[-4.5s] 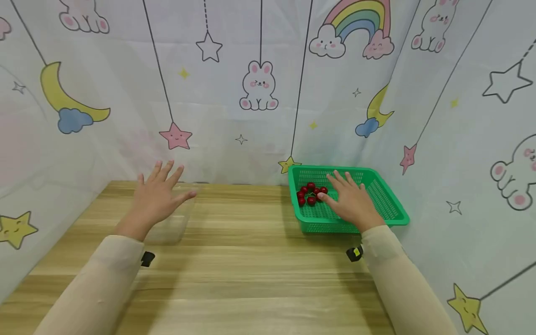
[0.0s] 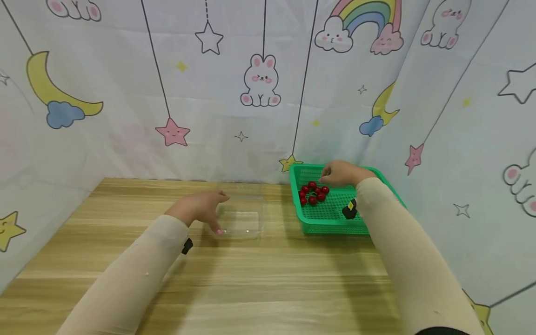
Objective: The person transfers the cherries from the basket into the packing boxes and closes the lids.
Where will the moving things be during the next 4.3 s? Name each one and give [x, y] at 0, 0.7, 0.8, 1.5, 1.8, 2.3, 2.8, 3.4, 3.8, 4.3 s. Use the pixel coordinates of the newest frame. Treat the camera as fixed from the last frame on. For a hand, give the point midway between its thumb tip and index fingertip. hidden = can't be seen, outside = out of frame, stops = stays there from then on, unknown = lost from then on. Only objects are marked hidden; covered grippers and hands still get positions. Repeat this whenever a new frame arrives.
red cherry: [312, 185] [311, 187] [311, 187] [319, 183] [318, 173] [303, 170] [265, 189] [240, 212] [239, 214] [243, 218]
right hand: [314, 182] [306, 189] [305, 191] [313, 185] [309, 178] [295, 175] [259, 193] [236, 214] [235, 217] [242, 206]

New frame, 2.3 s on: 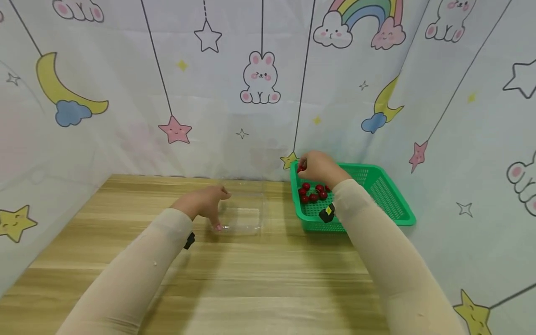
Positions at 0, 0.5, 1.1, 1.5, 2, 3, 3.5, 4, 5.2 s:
red cherry: [302, 167] [264, 186] [240, 207] [238, 209] stops
right hand: [294, 172] [258, 190] [236, 210] [235, 214] [242, 202] [313, 178] [318, 183] [320, 188] [324, 183]

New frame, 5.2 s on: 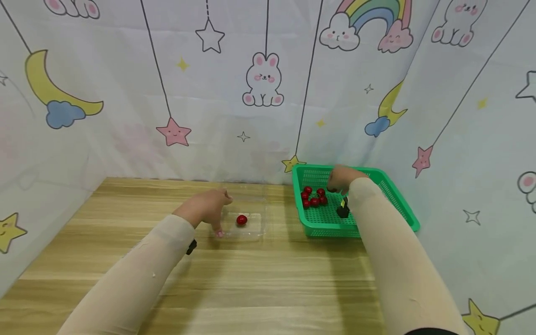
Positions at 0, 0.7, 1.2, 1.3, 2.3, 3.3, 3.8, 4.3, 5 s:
red cherry: [332, 188] [291, 173] [254, 210] [252, 216] [250, 226] stops
red cherry: [323, 200] [323, 200] [323, 200] [323, 200] [323, 200] [323, 200] [323, 200] [322, 201] [311, 181]
right hand: [327, 187] [283, 180] [250, 211] [247, 216] [244, 220] [304, 182] [315, 198] [317, 198] [304, 184]

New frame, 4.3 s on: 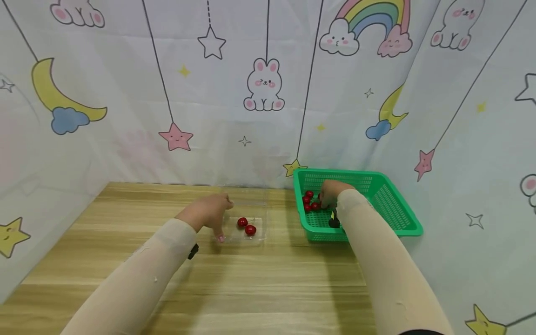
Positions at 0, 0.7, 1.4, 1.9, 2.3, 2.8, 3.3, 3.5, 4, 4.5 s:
red cherry: [323, 205] [312, 184] [260, 201] [250, 215] [250, 220] stops
right hand: [319, 202] [306, 188] [256, 204] [247, 216] [246, 219] [249, 211] [289, 187] [305, 185] [314, 189] [315, 197]

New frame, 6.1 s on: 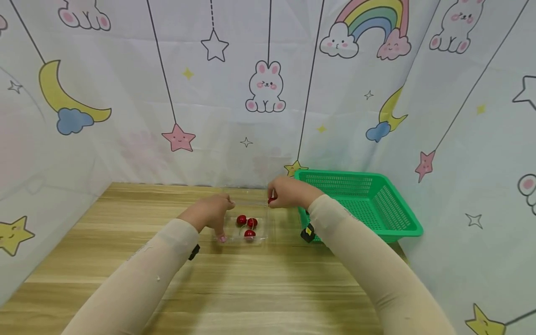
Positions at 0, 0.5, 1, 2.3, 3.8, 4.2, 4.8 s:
red cherry: [271, 199] [258, 221] [256, 230] stops
red cherry: [320, 209] [320, 209] [320, 209] [320, 209] [294, 184] [263, 204] [244, 221]
right hand: [266, 204] [254, 226] [253, 218] [312, 202] [288, 185] [258, 206] [239, 221]

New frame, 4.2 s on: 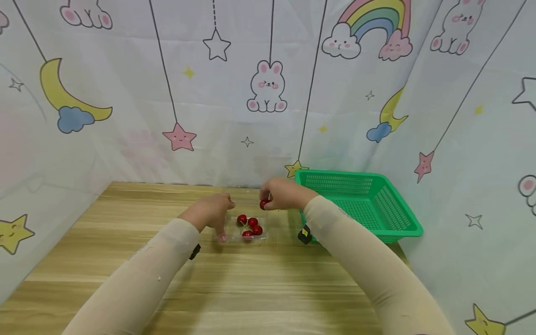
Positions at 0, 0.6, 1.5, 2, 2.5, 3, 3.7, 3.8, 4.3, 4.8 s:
red cherry: [264, 204] [245, 220] [237, 224] stops
red cherry: [312, 195] [312, 195] [312, 195] [312, 195] [313, 195] [314, 195] [317, 182] [313, 179] [272, 198] [245, 217]
right hand: [259, 206] [240, 221] [290, 185] [304, 192] [305, 198] [306, 199] [311, 185] [306, 183] [265, 201] [239, 221]

